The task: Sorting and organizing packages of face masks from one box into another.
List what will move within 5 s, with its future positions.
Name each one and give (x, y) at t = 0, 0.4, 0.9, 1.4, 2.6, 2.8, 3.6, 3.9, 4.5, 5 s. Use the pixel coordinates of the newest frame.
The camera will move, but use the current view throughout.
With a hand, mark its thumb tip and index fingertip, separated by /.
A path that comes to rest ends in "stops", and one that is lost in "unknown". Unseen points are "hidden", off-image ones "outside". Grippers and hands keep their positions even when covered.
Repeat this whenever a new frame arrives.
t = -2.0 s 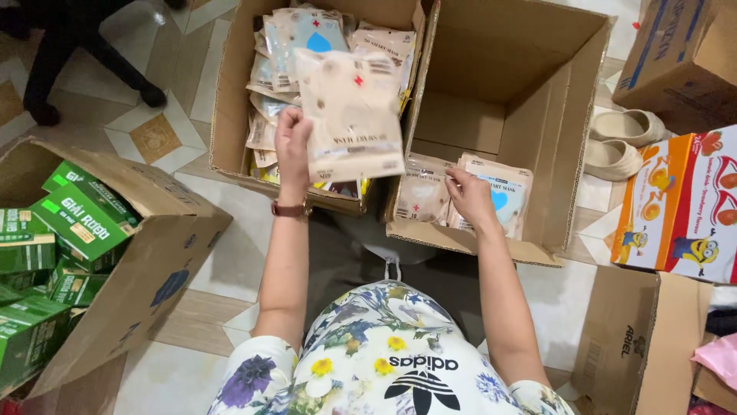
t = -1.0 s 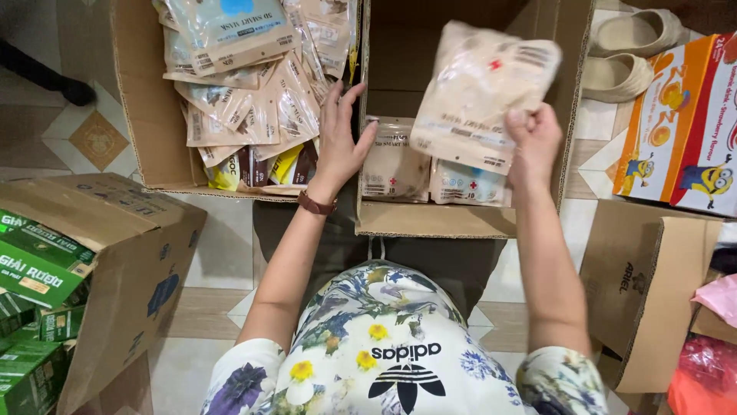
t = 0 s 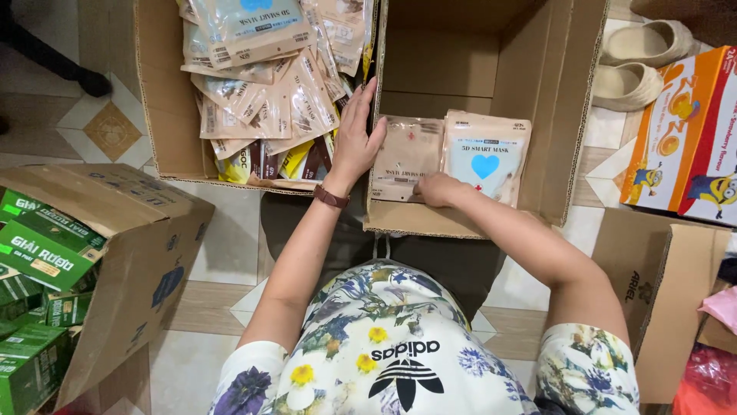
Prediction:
beige face mask packet: (306, 101) (306, 101) (306, 101) (306, 101) (306, 101) (294, 93) (282, 80) (382, 96) (440, 141) (414, 159)
left hand: (383, 119)/(372, 80) (384, 120)/(372, 80) (386, 120)/(373, 79) (382, 117)/(369, 77) (332, 127)/(319, 87) (319, 116)/(316, 92) (226, 93)/(223, 72) (320, 91)/(325, 71) (393, 134)/(390, 99) (389, 138)/(391, 103)
right hand: (417, 198)/(416, 195) (422, 200)/(395, 200) (449, 130)/(435, 115) (438, 113)/(453, 100) (425, 166)/(424, 134) (434, 152)/(436, 124) (442, 129)/(444, 101) (456, 130)/(461, 92) (463, 142)/(461, 137) (429, 182)/(448, 188)

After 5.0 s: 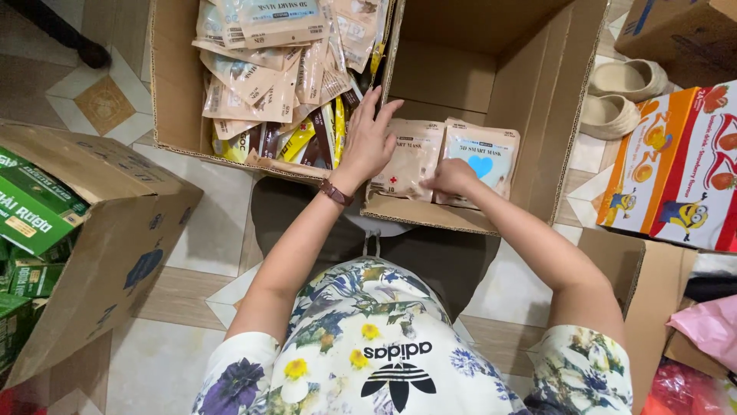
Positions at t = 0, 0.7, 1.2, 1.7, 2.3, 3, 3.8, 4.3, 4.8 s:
beige face mask packet: (411, 159) (413, 151) (413, 146) (399, 169) stops
beige face mask packet: (269, 97) (269, 97) (269, 97) (269, 97) (269, 97) (267, 90) (388, 94) (463, 97) (447, 140)
left hand: (391, 134)/(398, 100) (391, 132)/(398, 102) (392, 132)/(399, 103) (387, 135)/(391, 109) (345, 94)/(340, 79) (292, 88)/(287, 88) (315, 84)/(325, 82) (393, 124)/(399, 131) (391, 133)/(393, 104)
right hand: (422, 185)/(438, 192) (412, 193)/(410, 189) (403, 189)/(398, 170) (398, 134)/(392, 108) (398, 151)/(398, 109) (426, 147)/(431, 127) (467, 117)/(483, 83) (489, 122)/(485, 102) (469, 126)/(459, 103)

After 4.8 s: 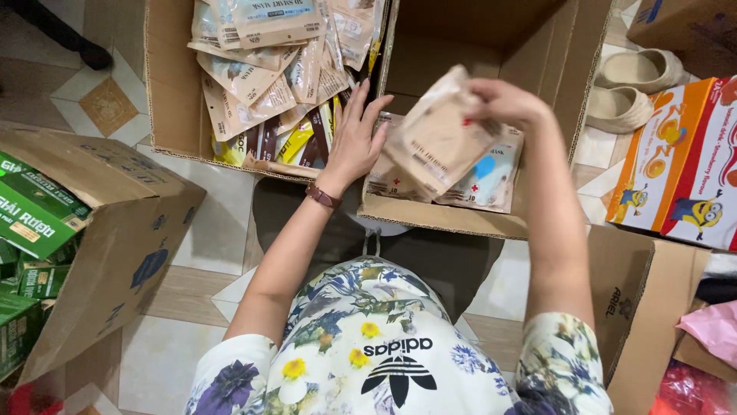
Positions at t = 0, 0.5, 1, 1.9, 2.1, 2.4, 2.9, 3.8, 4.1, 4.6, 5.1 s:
beige face mask packet: (442, 133) (407, 157) (403, 160) (395, 169) (395, 169) (395, 169) (395, 169) (395, 169) (395, 169) (395, 169) hidden
beige face mask packet: (244, 110) (244, 110) (244, 110) (244, 110) (244, 110) (242, 105) (276, 66) (427, 118) (414, 68) (472, 77) (415, 158)
left hand: (387, 127)/(388, 98) (385, 126)/(385, 95) (384, 126)/(383, 95) (359, 110)/(353, 86) (310, 114)/(306, 104) (295, 114)/(285, 97) (246, 76)/(223, 55) (387, 101)/(371, 61) (369, 85)/(360, 76) (392, 121)/(382, 85) (383, 130)/(381, 95)
right hand: (467, 118)/(457, 96) (404, 145)/(402, 130) (418, 149)/(411, 122) (407, 152)/(405, 115) (407, 172)/(400, 133) (417, 155)/(424, 126) (422, 146)/(429, 119) (455, 124)/(459, 99) (458, 109)/(481, 85) (490, 105)/(499, 83) (431, 149)/(420, 126)

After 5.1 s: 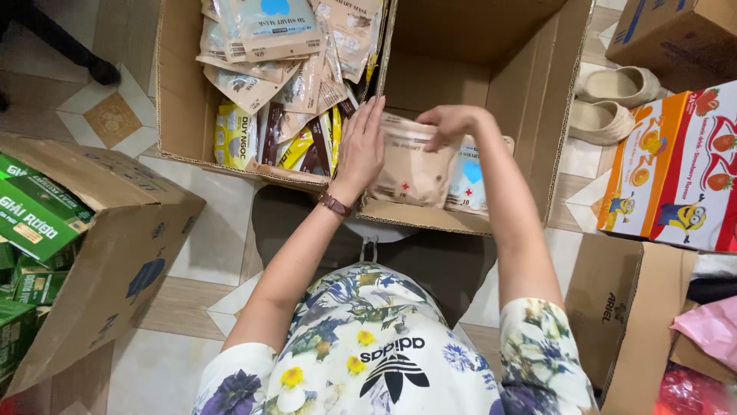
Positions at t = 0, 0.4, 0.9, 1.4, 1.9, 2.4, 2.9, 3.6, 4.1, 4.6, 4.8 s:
beige face mask packet: (412, 161) (401, 162) (402, 165) (392, 170) (392, 170) (392, 170) (392, 170) (392, 170) (392, 170) hidden hidden
beige face mask packet: (317, 88) (317, 88) (317, 88) (317, 88) (317, 88) (315, 79) (322, 70) (330, 66) (446, 111) (423, 152) (409, 155)
left hand: (381, 132)/(379, 98) (377, 132)/(377, 97) (380, 132)/(379, 96) (370, 112)/(360, 83) (322, 110)/(314, 102) (324, 100)/(327, 91) (331, 100)/(336, 86) (276, 65)/(285, 47) (391, 98)/(390, 93) (387, 113)/(387, 80) (388, 111)/(386, 78)
right hand: (427, 152)/(417, 131) (413, 157)/(409, 122) (416, 148)/(411, 117) (405, 155)/(411, 127) (440, 135)/(443, 123) (443, 134)/(444, 124) (442, 133)/(444, 123) (439, 124)/(437, 109) (468, 124)/(473, 110) (447, 145)/(444, 136) (429, 152)/(425, 141)

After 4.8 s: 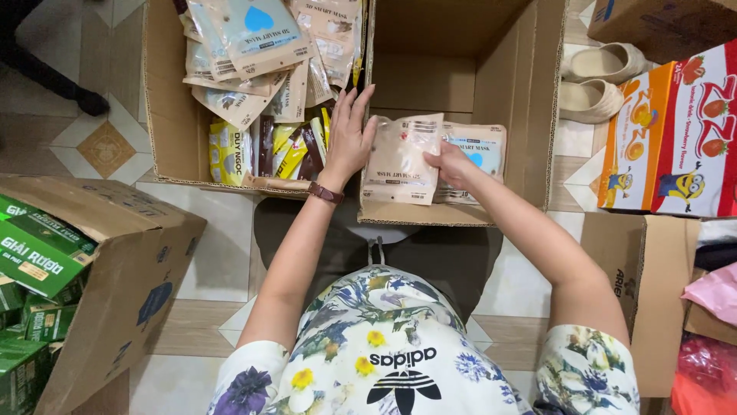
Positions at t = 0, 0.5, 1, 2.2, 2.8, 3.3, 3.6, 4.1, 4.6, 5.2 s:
beige face mask packet: (403, 159) (402, 151) (399, 157) (387, 168) (387, 168) (387, 168) (387, 168) (387, 168) (387, 168) hidden
beige face mask packet: (332, 35) (332, 35) (332, 35) (332, 35) (329, 30) (281, 33) (262, 39) (397, 74) (410, 93) (400, 148)
left hand: (375, 119)/(370, 87) (374, 122)/(369, 89) (374, 122)/(369, 89) (363, 108)/(347, 75) (335, 78)/(331, 67) (281, 52)/(279, 52) (221, 87)/(219, 60) (322, 107)/(337, 83) (365, 134)/(365, 131) (362, 143)/(349, 111)
right hand: (423, 153)/(418, 143) (423, 146)/(427, 135) (416, 182)/(440, 166) (392, 162)/(393, 118) (422, 119)/(426, 98) (423, 115)/(426, 97) (421, 119)/(422, 101) (440, 106)/(424, 98) (463, 86)/(440, 79) (427, 122)/(423, 127)

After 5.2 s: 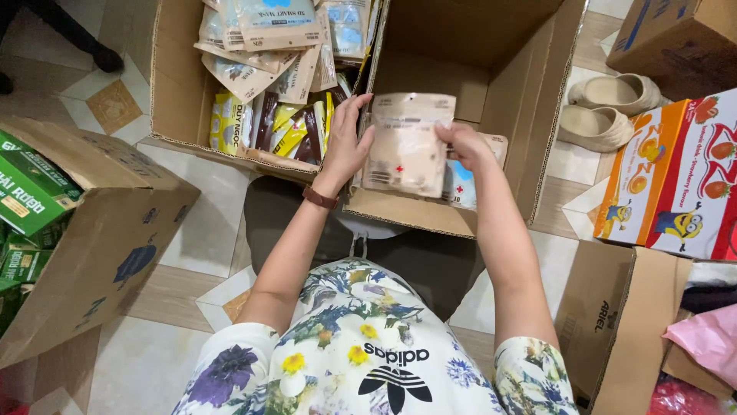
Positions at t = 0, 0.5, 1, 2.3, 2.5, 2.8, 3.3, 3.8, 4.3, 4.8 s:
beige face mask packet: (408, 144) (395, 151) (399, 152) (402, 162) stops
face mask packet with blue heart: (349, 29) (349, 29) (349, 29) (290, 27) (328, 43) (424, 85) (479, 133) (507, 136) (474, 170) (469, 171)
left hand: (372, 130)/(365, 95) (374, 130)/(368, 95) (376, 121)/(363, 87) (248, 60)/(236, 42) (276, 70)/(267, 49) (365, 93)/(367, 74) (432, 131)/(426, 84) (396, 133)/(403, 118) stops
right hand: (437, 123)/(432, 128) (419, 150)/(425, 157) (416, 159)/(422, 159) (435, 131)/(436, 125) (441, 117)/(446, 92) (474, 121)/(516, 47) (515, 143)/(521, 128) (476, 172)/(474, 169) (450, 177)/(446, 179) (462, 160)/(465, 103)

